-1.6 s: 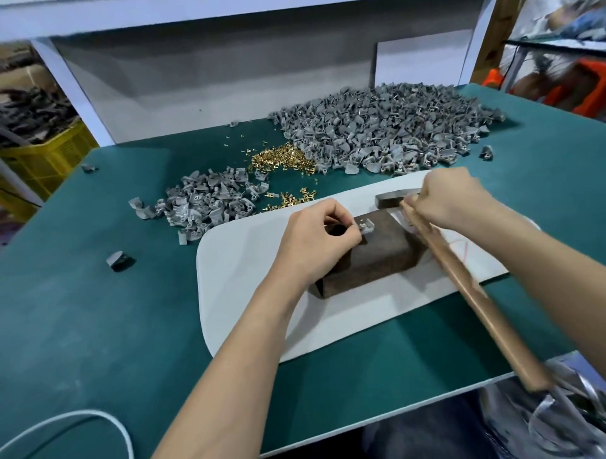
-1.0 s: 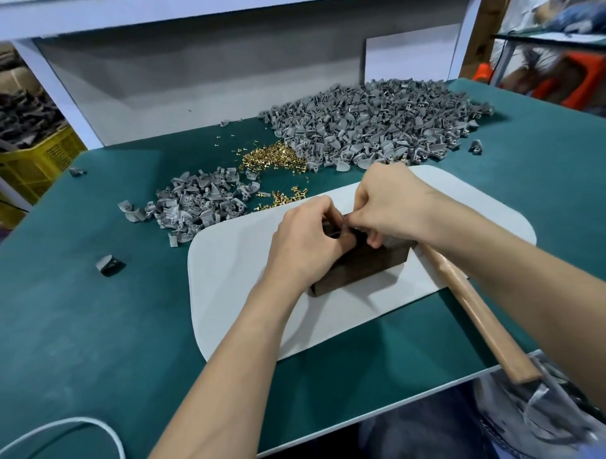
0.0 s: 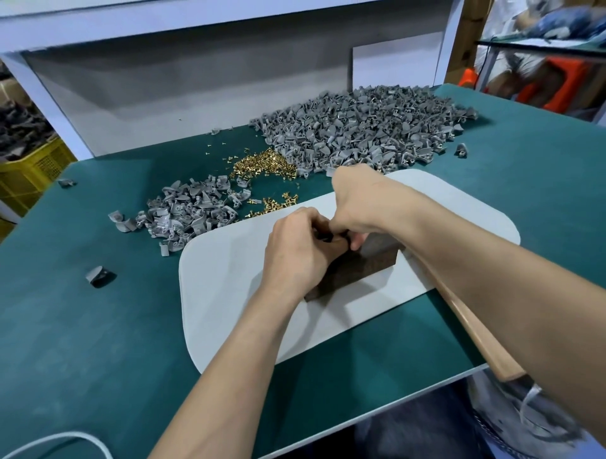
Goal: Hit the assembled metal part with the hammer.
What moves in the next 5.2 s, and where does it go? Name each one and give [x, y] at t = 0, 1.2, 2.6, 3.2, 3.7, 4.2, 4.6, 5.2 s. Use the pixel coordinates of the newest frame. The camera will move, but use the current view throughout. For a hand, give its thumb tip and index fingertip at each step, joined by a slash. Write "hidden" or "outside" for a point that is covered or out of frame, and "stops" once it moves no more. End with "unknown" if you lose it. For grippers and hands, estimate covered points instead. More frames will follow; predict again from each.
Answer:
wooden-handled hammer: [440, 287] [462, 249] [439, 283] [412, 298] [412, 298] [412, 298] [412, 298] [442, 287]
left hand: [339, 239]/[329, 239] [324, 228]/[327, 226] [329, 223]/[333, 229] [330, 229]/[329, 227] [330, 235]/[335, 235] [333, 233]/[335, 233] [337, 233]/[332, 230] [327, 228]/[332, 224]
right hand: [331, 220]/[341, 217] [347, 184]/[377, 199] [389, 206]/[409, 233] [329, 221]/[335, 226] [323, 209]/[329, 196] [325, 211]/[334, 203] [362, 200]/[372, 212] [383, 221]/[401, 230]

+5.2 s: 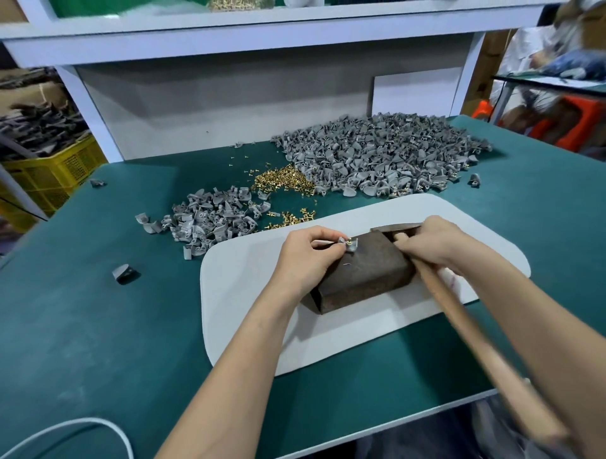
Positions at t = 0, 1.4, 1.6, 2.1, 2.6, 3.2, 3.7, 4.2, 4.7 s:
wooden-handled hammer: [454, 310] [472, 287] [469, 269] [440, 291] [440, 291] [440, 291] [440, 291] [435, 280] [492, 278]
grey metal part with golden pin: [350, 244] [349, 245] [352, 245] [352, 244] [353, 244] [355, 243] [355, 244] [364, 247] [354, 244]
left hand: [345, 245]/[350, 242] [344, 246]/[343, 243] [345, 248]/[345, 243] [346, 247]/[344, 245] [350, 250]/[343, 252] [354, 248]/[350, 255] [358, 249]/[352, 253] [355, 247]/[356, 249] [344, 244]/[348, 244]
right hand: [397, 243]/[414, 253] [363, 220]/[379, 237] [402, 182]/[412, 195] [367, 222]/[362, 227] [352, 235]/[359, 232] [348, 238]/[362, 243] [349, 235]/[357, 237] [397, 248]/[420, 252] [423, 231]/[429, 221]

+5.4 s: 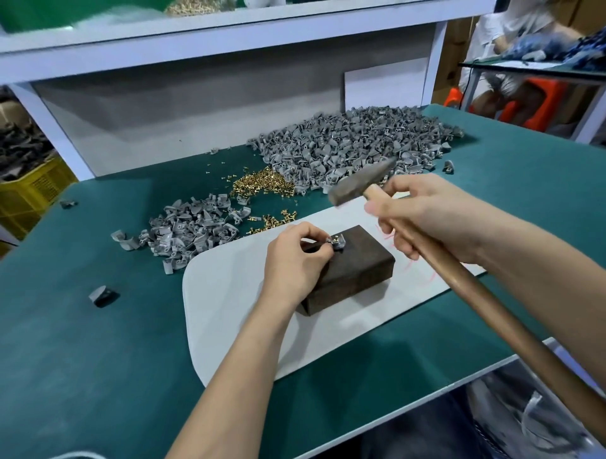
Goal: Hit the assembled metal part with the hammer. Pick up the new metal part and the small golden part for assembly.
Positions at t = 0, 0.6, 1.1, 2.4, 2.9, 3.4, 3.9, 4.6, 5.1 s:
wooden-handled hammer: [459, 278] [471, 271] [476, 270] [422, 255] [424, 220] stops
grey metal part with golden pin: [337, 242] [338, 242] [336, 243] [336, 240] [313, 223] [311, 207] [313, 210] [316, 214] [316, 214]
left hand: [328, 245]/[332, 242] [327, 245]/[329, 243] [328, 245]/[330, 244] [324, 237]/[329, 243] [312, 231]/[309, 225] [312, 219]/[313, 211] [318, 221]/[308, 214] [313, 224]/[310, 223] [314, 223]/[314, 213]
right hand: [362, 203]/[372, 210] [348, 193]/[356, 197] [358, 198]/[358, 211] [344, 213]/[368, 221] [314, 212]/[320, 218] [316, 213]/[314, 208] [317, 211]/[318, 203] [326, 213]/[327, 215] [326, 213]/[327, 213]

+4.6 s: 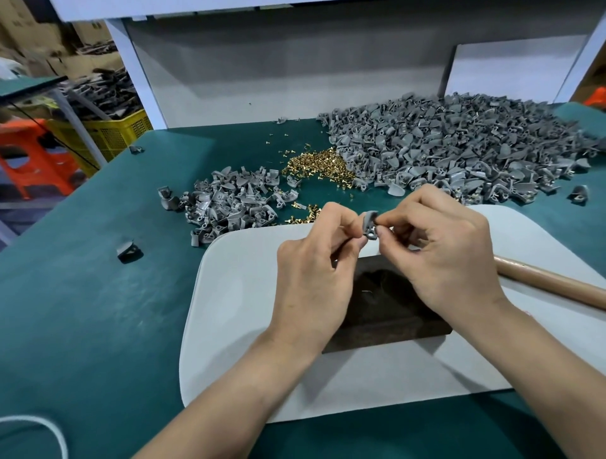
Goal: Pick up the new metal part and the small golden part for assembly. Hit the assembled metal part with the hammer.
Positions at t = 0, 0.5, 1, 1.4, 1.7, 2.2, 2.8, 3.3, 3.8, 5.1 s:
wooden-handled hammer: [530, 274] [530, 274] [530, 274] [530, 274] [530, 274] [530, 274] [530, 274] [530, 274] [530, 274] outside
grey metal part with golden pin: [369, 224] [369, 224] [364, 215] [372, 224] [374, 218] [367, 219] [369, 235] [369, 234] [367, 234] [366, 271]
left hand: [361, 237]/[357, 236] [363, 235]/[364, 225] [367, 232]/[370, 204] [363, 218]/[374, 213] [376, 225]/[376, 203] [368, 227]/[378, 194] [372, 245]/[377, 210] [371, 246]/[376, 218] [371, 245]/[374, 217] [354, 272]/[353, 269]
right hand: [383, 225]/[383, 229] [383, 225]/[384, 226] [374, 219]/[375, 211] [374, 216]/[378, 224] [386, 216]/[381, 223] [371, 224]/[375, 228] [377, 228]/[378, 231] [376, 233]/[381, 239] [374, 233]/[375, 238] [422, 234]/[447, 267]

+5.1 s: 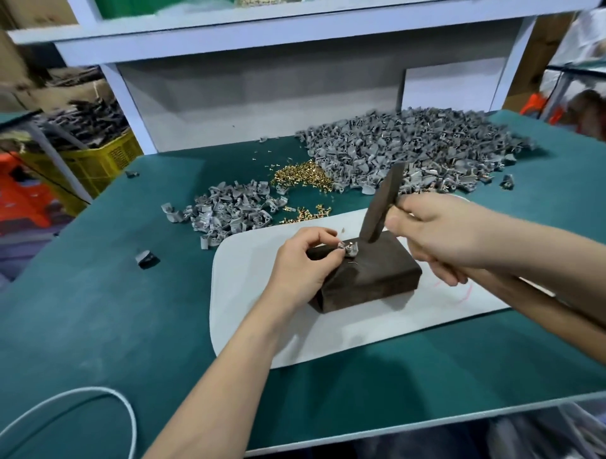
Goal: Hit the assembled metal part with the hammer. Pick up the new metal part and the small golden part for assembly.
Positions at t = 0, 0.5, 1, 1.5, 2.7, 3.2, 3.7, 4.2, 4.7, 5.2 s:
wooden-handled hammer: [502, 286] [481, 314] [478, 295] [476, 313] [472, 276] [445, 262] [451, 275] stops
grey metal part with golden pin: [349, 249] [347, 250] [349, 248] [348, 251] [345, 244] [314, 210] hidden hidden hidden hidden
left hand: [340, 251]/[339, 248] [336, 253]/[336, 253] [335, 252]/[337, 252] [338, 252]/[337, 251] [337, 245]/[339, 248] [305, 206]/[312, 212] [336, 205]/[328, 203] [320, 205]/[329, 200] [270, 208]/[270, 205] [263, 195]/[273, 195]
right hand: [386, 212]/[404, 233] [367, 214]/[388, 233] [365, 208]/[384, 225] [359, 223]/[378, 239] [404, 192]/[406, 205] [385, 213]/[393, 228] [393, 223]/[417, 241] [399, 219]/[427, 236] [398, 222]/[425, 232] [397, 221]/[420, 228]

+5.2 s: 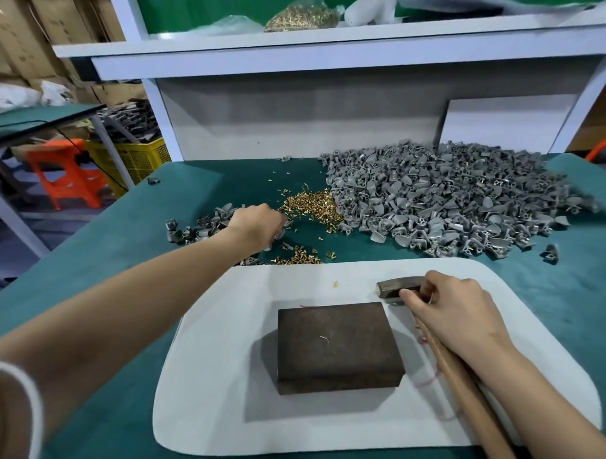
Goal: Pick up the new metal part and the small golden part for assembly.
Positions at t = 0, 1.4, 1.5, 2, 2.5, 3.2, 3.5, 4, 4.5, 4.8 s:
wooden-handled hammer: [453, 369] [473, 451] stops
grey metal part: [282, 227] [374, 280] [378, 284] [345, 322] [348, 324] [347, 321] [346, 315] [347, 310] stops
left hand: [262, 228]/[271, 230] [370, 265]/[373, 271] [374, 275]/[381, 281] [338, 286]/[338, 280] [365, 291]/[364, 296] [342, 318]/[351, 310] [344, 310]/[345, 304] [353, 322]/[346, 297] stops
right hand: [400, 286]/[427, 299] [368, 292]/[377, 262] [363, 297]/[377, 275] [340, 330]/[339, 319] [359, 300]/[363, 281] [351, 319]/[349, 317] [352, 324]/[350, 321] [355, 318]/[357, 317] [351, 313]/[354, 314] [350, 313]/[355, 314]

